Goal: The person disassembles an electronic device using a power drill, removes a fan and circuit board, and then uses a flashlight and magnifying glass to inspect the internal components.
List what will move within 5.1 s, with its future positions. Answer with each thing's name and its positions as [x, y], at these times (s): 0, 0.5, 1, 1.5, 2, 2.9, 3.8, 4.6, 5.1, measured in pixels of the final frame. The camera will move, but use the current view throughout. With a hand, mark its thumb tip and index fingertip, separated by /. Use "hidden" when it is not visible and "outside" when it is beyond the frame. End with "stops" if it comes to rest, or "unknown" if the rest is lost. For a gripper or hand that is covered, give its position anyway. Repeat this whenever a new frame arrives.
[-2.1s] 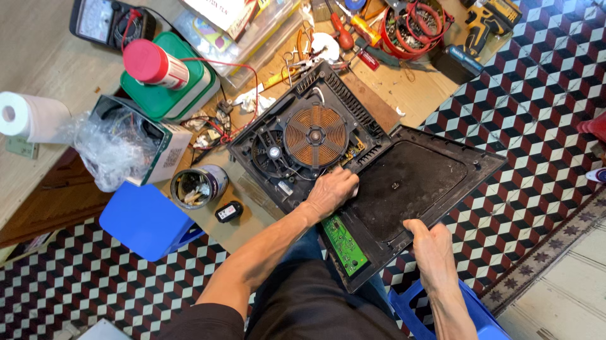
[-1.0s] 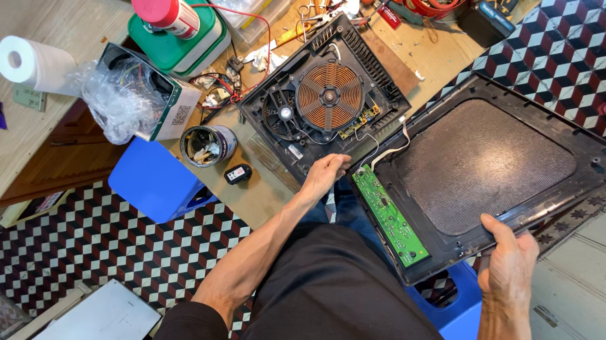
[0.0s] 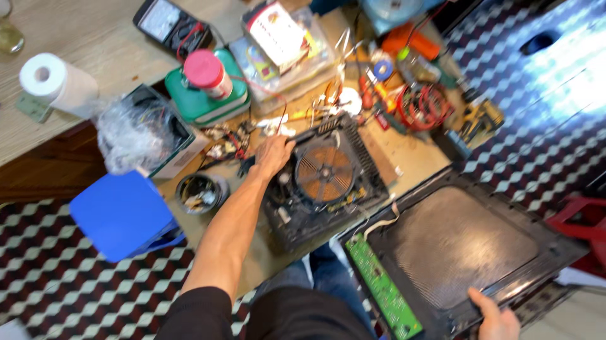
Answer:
black cooktop lid with green circuit board: [453, 257] [463, 209] [444, 134] [412, 124] [412, 119] [400, 115] stops
black cooktop base: [320, 181] [310, 187] [301, 185] [304, 212] [312, 198] [299, 196] stops
yellow and black cordless drill: [478, 123] [478, 123] [478, 123] [478, 123] [499, 120] [531, 116] hidden [345, 292] [332, 291]
round copper induction coil: [325, 174] [317, 175] [292, 171] [295, 206] [306, 191] [292, 193] stops
left hand: [295, 143]/[289, 139] [271, 158]/[267, 164] [258, 206]/[268, 217] [275, 251]/[266, 254] [313, 240]/[302, 234] [303, 279]/[292, 277] [336, 252]/[325, 234] [290, 265]/[287, 254] [314, 241]/[311, 230]
right hand: [477, 292]/[477, 281] [504, 229]/[492, 229] [489, 111]/[473, 123] [435, 101]/[427, 110] [453, 98]/[459, 83] [470, 127]/[475, 126] unknown

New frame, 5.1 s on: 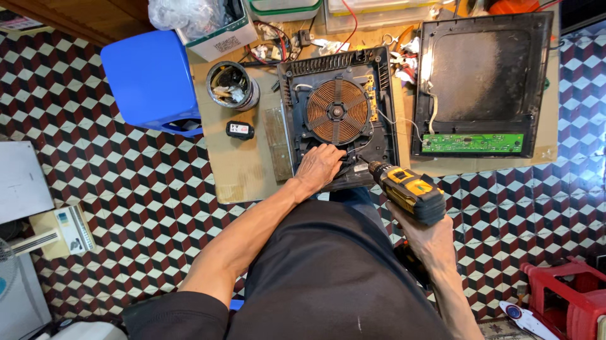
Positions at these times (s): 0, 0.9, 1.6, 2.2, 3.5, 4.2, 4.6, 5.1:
yellow and black cordless drill: [410, 193] [426, 158] [424, 152] [425, 150] [418, 127] [433, 113] [406, 29] [405, 22]
left hand: [340, 166]/[343, 154] [334, 147]/[325, 114] [333, 146]/[326, 113] [334, 146]/[326, 113] [370, 135]/[371, 130] [371, 123]/[363, 120] [345, 69]/[342, 65] [347, 69]/[345, 64]
right hand: [391, 209]/[403, 197] [401, 178]/[410, 173] [402, 174]/[414, 168] [401, 172]/[416, 167] [397, 154]/[411, 140] [406, 144]/[424, 136] [384, 74]/[397, 70] [382, 68]/[392, 63]

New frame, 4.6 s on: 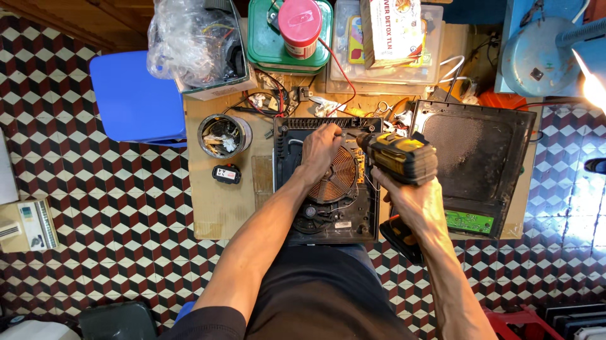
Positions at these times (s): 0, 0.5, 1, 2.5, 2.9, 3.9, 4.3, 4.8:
yellow and black cordless drill: [401, 157] [399, 150] [396, 151] [354, 152] [358, 155] [389, 233] [383, 250] [379, 240]
small black adapter with white label: [226, 174] [226, 174] [226, 174] [226, 174] [226, 174] [226, 174] [227, 156] [228, 152]
left hand: [341, 138]/[338, 132] [343, 138]/[342, 132] [345, 138]/[344, 130] [348, 140]/[351, 138] [357, 145]/[359, 134] [243, 187]/[242, 183] [243, 167]/[242, 162] [240, 176]/[236, 164]
right hand: [376, 175]/[388, 167] [374, 168]/[385, 157] [372, 168]/[381, 160] [363, 170]/[379, 141] [364, 187]/[386, 144] [363, 247]/[373, 234] [354, 262]/[368, 246] [349, 253]/[364, 235]

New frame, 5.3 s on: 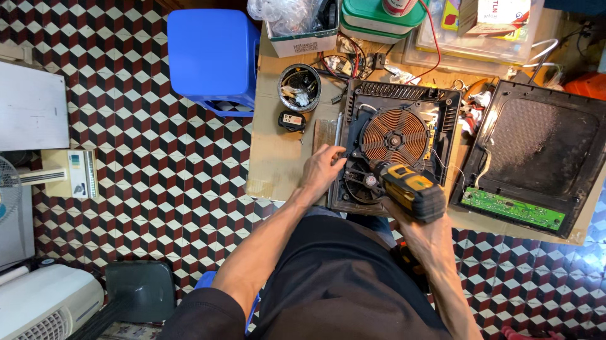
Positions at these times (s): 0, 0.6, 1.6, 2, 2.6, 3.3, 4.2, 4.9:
yellow and black cordless drill: [411, 190] [392, 184] [370, 177] [370, 190] [452, 261] [469, 270] [522, 306] [505, 317]
round copper induction coil: [395, 140] [395, 140] [395, 140] [395, 140] [395, 140] [401, 145] [470, 186] [407, 136]
left hand: [343, 160]/[342, 150] [353, 159]/[352, 151] [358, 164]/[364, 154] [358, 165]/[364, 155] [309, 143]/[304, 138] [381, 128]/[373, 122] [436, 193]/[456, 181] [375, 125]/[372, 113]
right hand: [386, 206]/[399, 192] [379, 201]/[394, 176] [374, 194]/[388, 172] [375, 214]/[394, 176] [421, 268]/[441, 259] [438, 267]/[454, 262] [496, 289]/[503, 282] [481, 299]/[485, 293]

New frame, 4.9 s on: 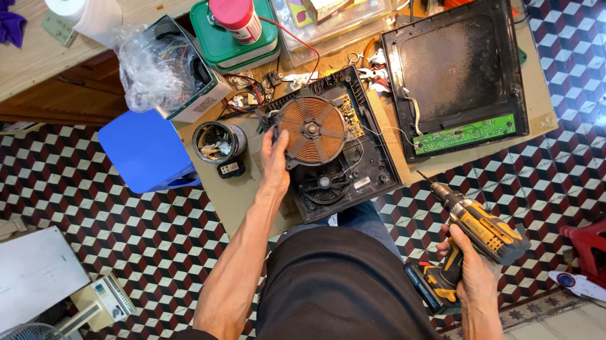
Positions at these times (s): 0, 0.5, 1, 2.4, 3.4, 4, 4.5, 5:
yellow and black cordless drill: [483, 232] [485, 231] [456, 208] [430, 219] [426, 199] [420, 190] stops
round copper induction coil: [312, 129] [275, 134] [227, 160] [236, 206] stops
left hand: [284, 135]/[280, 126] [257, 154]/[261, 150] [204, 180]/[205, 160] [216, 203]/[211, 193] [302, 142]/[295, 139] [304, 140]/[295, 143] [304, 139]/[297, 142] [294, 139]/[295, 131]
right hand: [453, 229]/[458, 220] [457, 228]/[461, 219] [419, 192]/[423, 181] [401, 234]/[411, 220] [400, 215]/[411, 200] [397, 204]/[401, 198] [395, 198]/[397, 192] [398, 202]/[402, 196]

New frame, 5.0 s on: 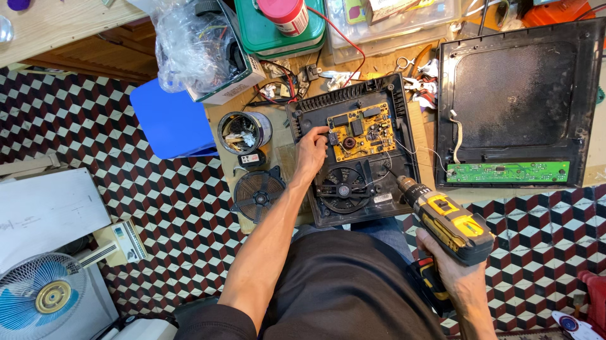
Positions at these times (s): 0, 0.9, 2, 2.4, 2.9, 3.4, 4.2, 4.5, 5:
yellow and black cordless drill: [451, 225] [446, 228] [438, 233] [425, 236] [414, 236] [410, 240] [412, 245] [434, 255] [543, 289]
left hand: [323, 138]/[327, 129] [326, 131]/[325, 136] [321, 158]/[322, 158] [319, 165]/[323, 165] [325, 169]/[326, 169] [324, 171]/[325, 172] [320, 167]/[322, 168] [314, 170]/[318, 171] [352, 167]/[353, 179]
right hand: [420, 235]/[426, 228] [416, 240]/[428, 232] [407, 248]/[427, 230] [396, 252]/[414, 233] [390, 254]/[402, 239] [383, 255]/[396, 238] [388, 268]/[396, 248] [408, 267]/[429, 248] [504, 287]/[526, 274]

